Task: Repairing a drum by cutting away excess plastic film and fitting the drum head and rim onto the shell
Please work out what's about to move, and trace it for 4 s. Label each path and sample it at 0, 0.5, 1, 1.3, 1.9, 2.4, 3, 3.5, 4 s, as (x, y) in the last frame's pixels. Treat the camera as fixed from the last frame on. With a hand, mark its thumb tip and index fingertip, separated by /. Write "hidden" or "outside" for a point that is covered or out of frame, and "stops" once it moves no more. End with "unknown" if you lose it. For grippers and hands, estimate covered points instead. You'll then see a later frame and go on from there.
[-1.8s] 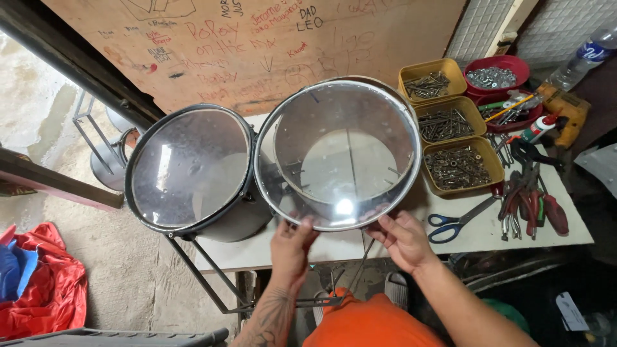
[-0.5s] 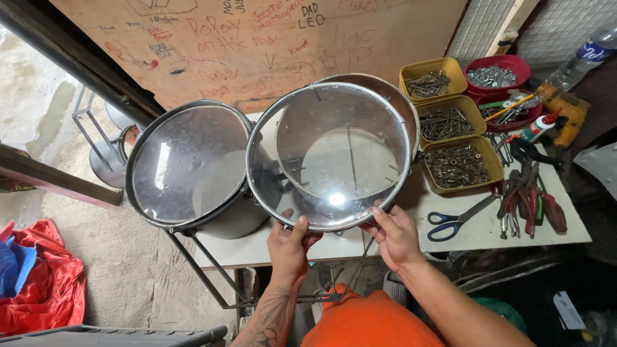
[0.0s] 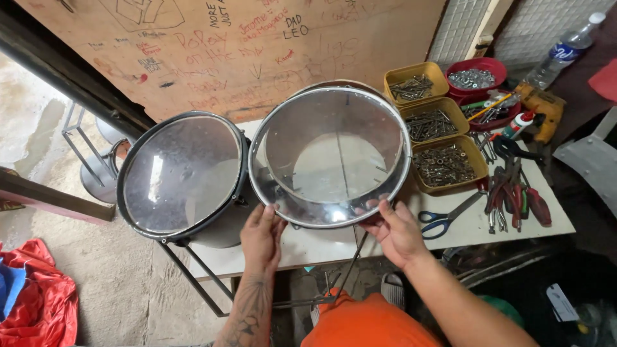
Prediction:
left hand: (275, 209)/(268, 204) (316, 226)/(300, 219) (318, 227)/(305, 223) (318, 224)/(306, 224) (316, 228)/(302, 223) (289, 217)/(288, 215) (325, 223)/(307, 214) (328, 223)/(312, 220) (317, 221)/(302, 215)
right hand: (381, 203)/(378, 199) (367, 212)/(366, 204) (363, 216)/(363, 211) (364, 212)/(364, 210) (361, 220)/(363, 210) (367, 215)/(368, 202) (351, 218)/(362, 213) stops

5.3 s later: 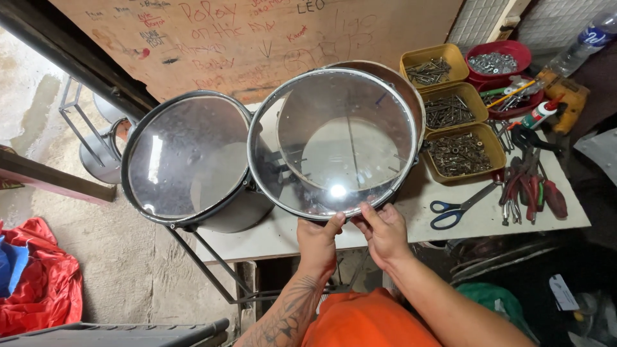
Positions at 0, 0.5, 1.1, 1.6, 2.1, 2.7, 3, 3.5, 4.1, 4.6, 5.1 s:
clear drum head with metal rim: (333, 144) (337, 141) (334, 141) (335, 141) (338, 144) (322, 152) (330, 153) (366, 109) (361, 97) (336, 116) (350, 115)
left hand: (343, 211)/(324, 211) (338, 212)/(322, 208) (344, 211)/(329, 207) (348, 206)/(330, 205) (335, 212)/(329, 215) (286, 137)/(265, 108) (321, 108)/(316, 53) (336, 25)/(317, 2) (319, 70)/(313, 46) (302, 99)/(293, 78) (286, 104)/(280, 82)
right hand: (365, 203)/(368, 199) (363, 206)/(364, 202) (379, 196)/(384, 193) (373, 192)/(381, 194) (376, 196)/(382, 193) (375, 170)/(363, 129) (368, 144)/(354, 116) (433, 34)/(412, 9) (395, 56)/(386, 22) (366, 79)/(361, 58) (405, 84)/(396, 47)

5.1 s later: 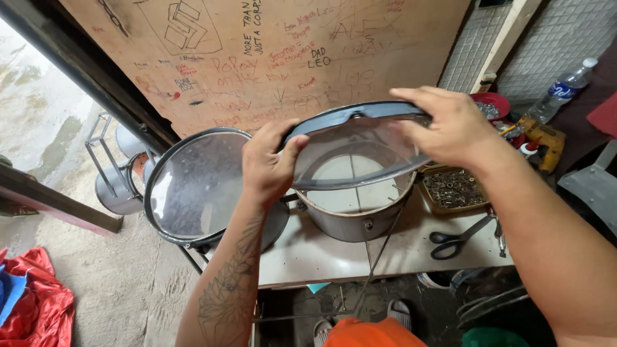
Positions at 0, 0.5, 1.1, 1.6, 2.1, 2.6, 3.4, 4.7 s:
clear drum head with metal rim: (357, 147) (356, 149) (368, 148) (369, 153) (369, 153) (372, 153) (370, 156) (372, 144)
left hand: (305, 137)/(301, 120) (333, 142)/(319, 106) (340, 147)/(327, 130) (344, 152)/(327, 136) (315, 160)/(305, 145) (353, 147)/(339, 123) (362, 153)/(343, 133) (297, 145)/(294, 130)
right hand: (400, 123)/(392, 96) (379, 139)/(374, 111) (407, 131)/(401, 107) (400, 138)/(401, 117) (419, 138)/(414, 117) (400, 143)/(394, 118) (395, 148)/(396, 127) (427, 130)/(429, 104)

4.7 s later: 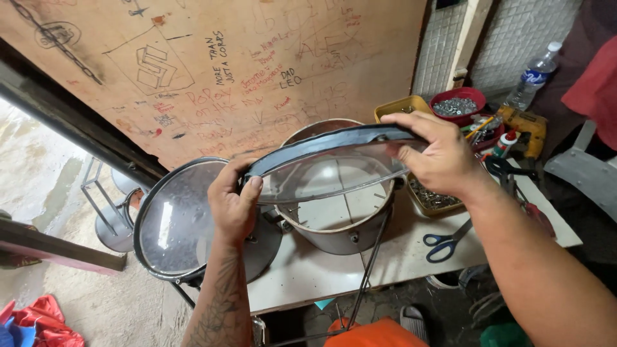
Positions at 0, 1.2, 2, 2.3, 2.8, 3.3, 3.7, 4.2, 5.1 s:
clear drum head with metal rim: (333, 164) (310, 177) (307, 184) (310, 181) (310, 184) (330, 173) (321, 162) (326, 167) (328, 173)
left hand: (259, 175)/(257, 160) (277, 192)/(260, 165) (293, 190)/(282, 169) (296, 188)/(280, 171) (297, 189)/(281, 172) (268, 189)/(262, 172) (259, 178)/(245, 147) (284, 163)/(268, 142) (308, 179)/(288, 156)
right hand: (383, 144)/(381, 119) (343, 162)/(342, 136) (317, 187)/(321, 153) (320, 187)/(324, 159) (317, 187)/(322, 160) (392, 159)/(398, 119) (376, 138)/(374, 119) (363, 156)/(364, 113) (344, 168)/(352, 147)

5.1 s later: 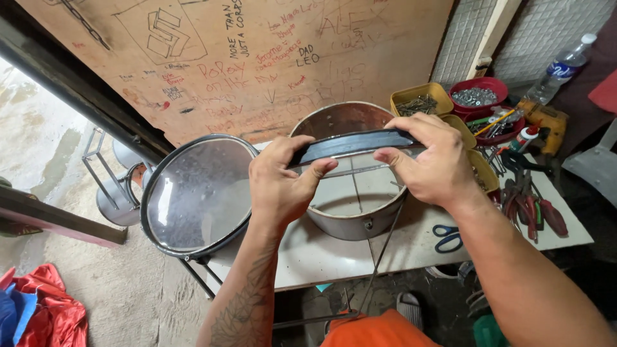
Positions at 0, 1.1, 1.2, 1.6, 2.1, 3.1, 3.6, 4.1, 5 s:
clear drum head with metal rim: (355, 155) (348, 152) (349, 153) (356, 150) (355, 152) (357, 147) (348, 112) (361, 174) (362, 170)
left hand: (333, 161)/(313, 136) (296, 166)/(286, 143) (315, 165)/(301, 135) (343, 156)/(324, 129) (350, 153)/(330, 134) (328, 151)/(316, 131) (229, 128)/(249, 132) (291, 178)/(301, 188) (293, 182)/(268, 175)
right hand: (373, 151)/(383, 129) (395, 135)/(390, 114) (389, 139)/(386, 116) (373, 147)/(373, 113) (368, 150)/(377, 126) (384, 153)/(395, 103) (427, 191)/(420, 183) (429, 181)/(436, 186) (503, 204)/(508, 212)

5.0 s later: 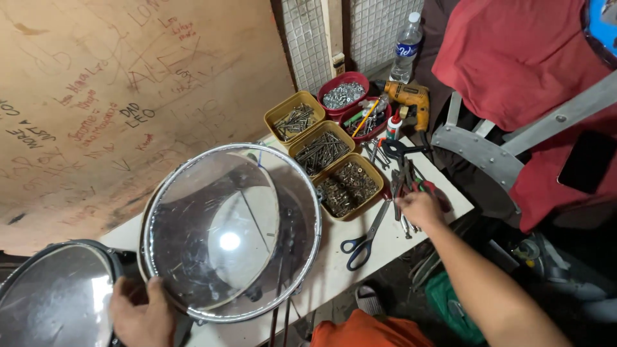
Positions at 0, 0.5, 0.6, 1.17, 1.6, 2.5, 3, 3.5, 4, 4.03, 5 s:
clear drum head with metal rim: (232, 232) (233, 232) (233, 232) (233, 232) (233, 232) (233, 232) (234, 232) (231, 234) (300, 181) (307, 179) (332, 186)
pliers with dark red handles: (400, 185) (400, 185) (400, 185) (405, 196) (406, 201) (328, 273) outside outside (233, 345) (238, 341) (268, 345)
left hand: (156, 278)/(125, 280) (160, 305)/(130, 302) (164, 306)/(130, 305) (167, 320)/(139, 312) (176, 338)/(151, 324) (361, 291)/(350, 254) outside outside outside/(258, 339) outside/(261, 335) outside
right hand: (394, 200)/(402, 203) (401, 198)/(412, 201) (406, 201)/(416, 199) (418, 220)/(430, 226) (412, 221)/(410, 224) (370, 311)/(364, 310) (314, 257)/(307, 258) (284, 237)/(285, 229) (386, 196)/(385, 196) (394, 196)/(392, 195) (418, 208)/(417, 207)

